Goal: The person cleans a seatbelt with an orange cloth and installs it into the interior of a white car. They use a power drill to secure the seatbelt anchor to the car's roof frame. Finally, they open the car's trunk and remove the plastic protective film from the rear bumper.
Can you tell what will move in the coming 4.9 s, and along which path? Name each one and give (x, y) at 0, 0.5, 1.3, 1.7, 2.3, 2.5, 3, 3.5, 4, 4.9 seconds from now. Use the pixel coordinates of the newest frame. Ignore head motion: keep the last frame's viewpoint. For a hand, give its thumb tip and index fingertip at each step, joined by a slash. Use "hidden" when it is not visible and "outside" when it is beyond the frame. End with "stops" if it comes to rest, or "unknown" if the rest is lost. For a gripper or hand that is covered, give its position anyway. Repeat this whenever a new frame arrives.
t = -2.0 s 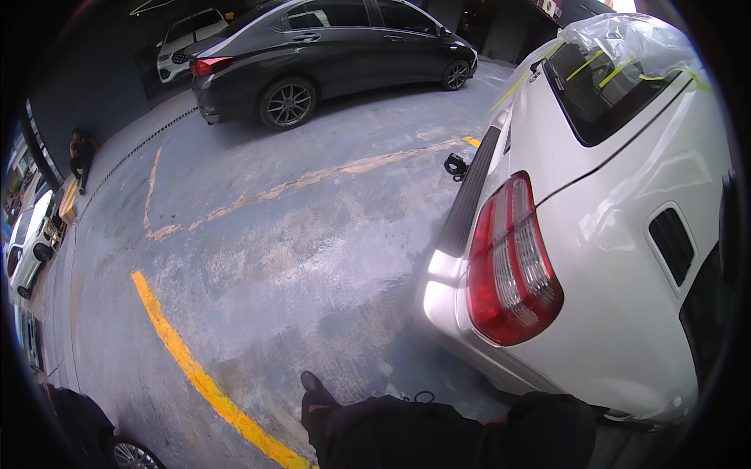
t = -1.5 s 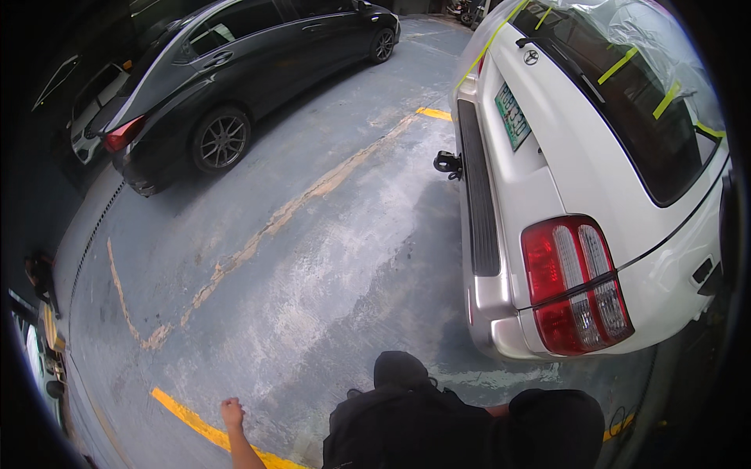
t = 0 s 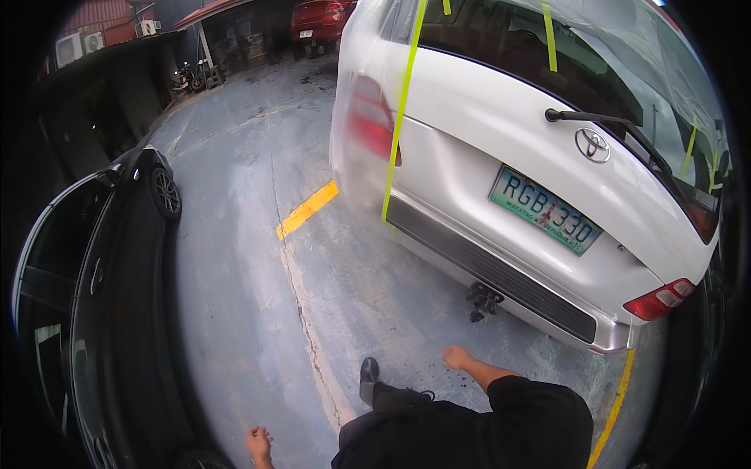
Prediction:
clear plastic film with green tape edge: (370, 106) (370, 106) (365, 101) (375, 89) (367, 100) (369, 103) (358, 77) (354, 89) (348, 77) (357, 42)
left hand: (263, 428)/(260, 427) (266, 393)/(266, 397) (204, 257)/(204, 261) (231, 261)/(232, 259) (253, 237)/(254, 236) (241, 233)/(244, 231) (268, 193)/(272, 189) (330, 205)/(330, 202) (326, 197)/(316, 208) (388, 147)/(394, 155)
right hand: (440, 362)/(443, 356) (396, 248)/(403, 238) (389, 241)/(393, 237) (379, 245)/(381, 246) (374, 250)/(379, 246) (382, 249)/(386, 247) (315, 220)/(314, 224) (307, 219)/(312, 222) (348, 292)/(352, 297) (431, 320)/(433, 321)

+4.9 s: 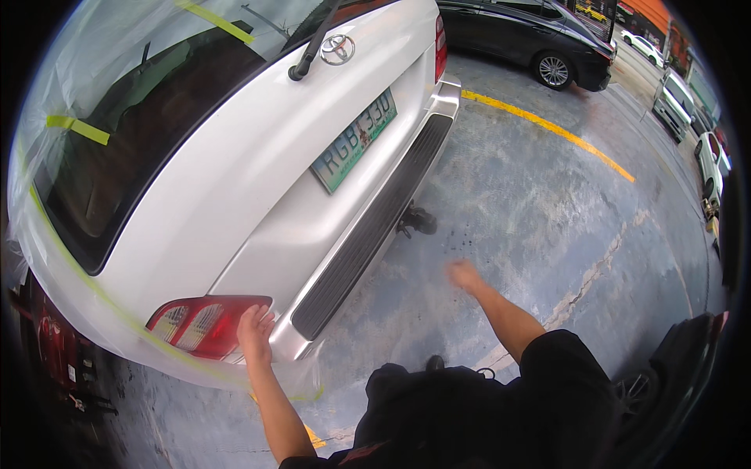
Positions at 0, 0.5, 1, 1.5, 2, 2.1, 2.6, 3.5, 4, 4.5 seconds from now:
white upper rear hatch with window: (276, 53) (299, 40) (297, 48) (287, 55) (282, 56) (281, 57) (290, 43) (302, 31) (287, 32) (315, 42)
left hand: (248, 310)/(255, 304) (268, 202)/(286, 192) (264, 201)/(271, 201) (265, 196)/(266, 201) (264, 198)/(261, 210) (264, 199)/(261, 211) (269, 193)/(272, 202) (139, 319)/(148, 321) (99, 354)/(108, 363) (293, 194)/(299, 130)
right hand: (446, 268)/(443, 266) (373, 91)/(363, 109) (392, 63)/(373, 70) (380, 72)/(358, 88) (397, 63)/(380, 79) (399, 60)/(384, 74) (401, 53)/(390, 65) (422, 46)/(410, 55) (424, 40)/(413, 48) (423, 38)/(415, 44)

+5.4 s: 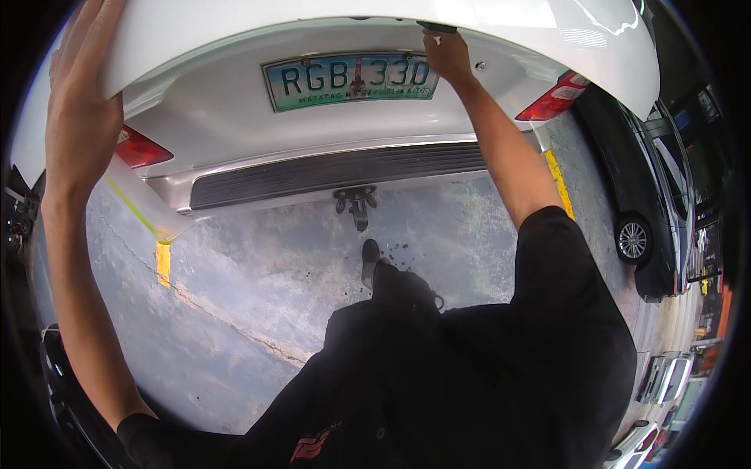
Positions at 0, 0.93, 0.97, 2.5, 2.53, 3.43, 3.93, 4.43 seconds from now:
white upper rear hatch with window: (375, 7) outside outside outside outside outside outside hidden
white lower tailgate with tan lining: (354, 88) (359, 88) (359, 86) (353, 177) (355, 180) (362, 197) (350, 189) (350, 189)
right hand: (428, 36)/(428, 29) (403, 42)/(416, 16) (405, 42)/(419, 18) (462, 174)/(438, 150) (459, 177)/(435, 154) (448, 224)/(425, 234) (466, 260)/(454, 276) (479, 175)/(452, 187)

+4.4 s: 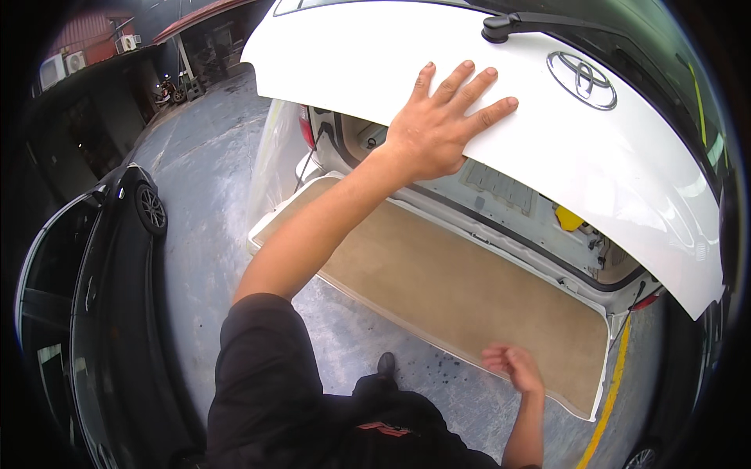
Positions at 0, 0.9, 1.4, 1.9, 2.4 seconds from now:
clear plastic film with green tape edge: (276, 158) (276, 158) (274, 131) (263, 89) (262, 101)
white upper rear hatch with window: (575, 59) (525, 36) (515, 44) (551, 70) (545, 86)
left hand: (452, 138)/(511, 106) (261, 102)/(243, 76) (248, 78)/(253, 88) (223, 62)/(230, 72) (228, 67)/(233, 78)
right hand: (509, 353)/(492, 349) (554, 169)/(556, 151) (561, 192)/(558, 165) (552, 184)/(549, 183) (546, 181)/(538, 179)

